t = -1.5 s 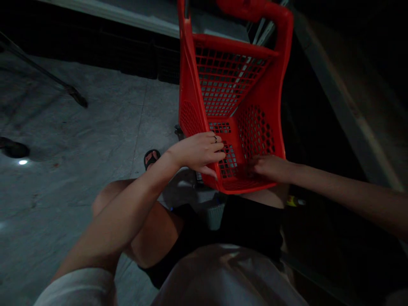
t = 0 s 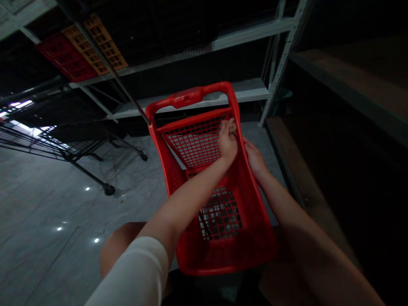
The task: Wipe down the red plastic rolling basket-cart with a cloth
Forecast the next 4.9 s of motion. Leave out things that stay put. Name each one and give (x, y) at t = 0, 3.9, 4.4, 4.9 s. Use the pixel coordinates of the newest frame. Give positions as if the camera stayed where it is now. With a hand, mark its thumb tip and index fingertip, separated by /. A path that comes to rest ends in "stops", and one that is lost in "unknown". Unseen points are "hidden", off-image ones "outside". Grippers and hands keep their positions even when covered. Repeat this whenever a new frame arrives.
red plastic basket-cart: (210, 178) (213, 172) (210, 175) (210, 168)
beige cloth: (230, 128) hidden (236, 137) hidden
right hand: (241, 145)/(235, 136) (248, 152)/(239, 141) (247, 151)/(237, 144) (244, 151)/(236, 145)

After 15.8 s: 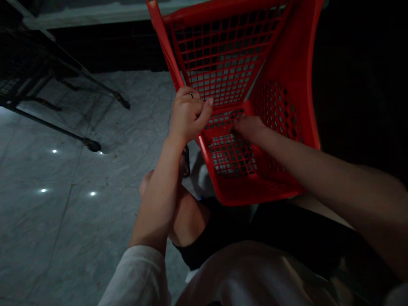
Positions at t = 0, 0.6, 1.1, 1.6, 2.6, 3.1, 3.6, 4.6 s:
red plastic basket-cart: (242, 102) (248, 91) (254, 111) (253, 112) (254, 108) (255, 106) (252, 106) (245, 107)
beige cloth: (235, 129) (223, 135) (209, 142) (164, 18) (202, 111) (199, 106) (204, 156) (182, 76)
left hand: (213, 99)/(202, 118) (214, 96)/(203, 121) (201, 91)/(185, 65) (208, 102)/(190, 68) unknown

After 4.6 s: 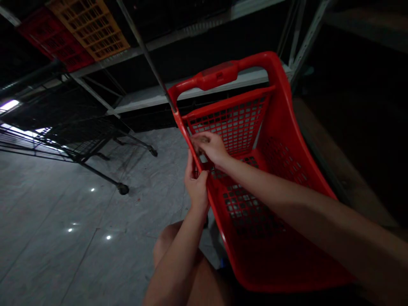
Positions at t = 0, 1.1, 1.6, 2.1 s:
red plastic basket-cart: (252, 170) (254, 162) (254, 165) (255, 160)
left hand: (210, 170)/(194, 147) (208, 170)/(193, 146) (210, 164)/(196, 144) (202, 158)/(198, 145)
right hand: (194, 142)/(191, 140) (201, 150)/(193, 144) (199, 141)/(195, 136) unknown

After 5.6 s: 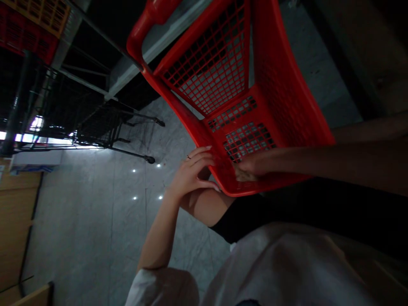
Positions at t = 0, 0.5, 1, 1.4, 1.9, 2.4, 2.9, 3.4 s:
red plastic basket-cart: (233, 98) (233, 100) (236, 117) (237, 111) (242, 111) (248, 113) (247, 94) (245, 92)
beige cloth: hidden hidden (213, 93) (189, 53) (197, 46) (207, 76) (206, 68) (211, 78)
left hand: (220, 191)/(217, 168) (226, 195)/(219, 173) (218, 171)/(217, 148) (175, 80)/(169, 60) (173, 85)/(168, 62) (176, 85)/(172, 60) (181, 82)/(178, 56) (185, 81)/(180, 55)

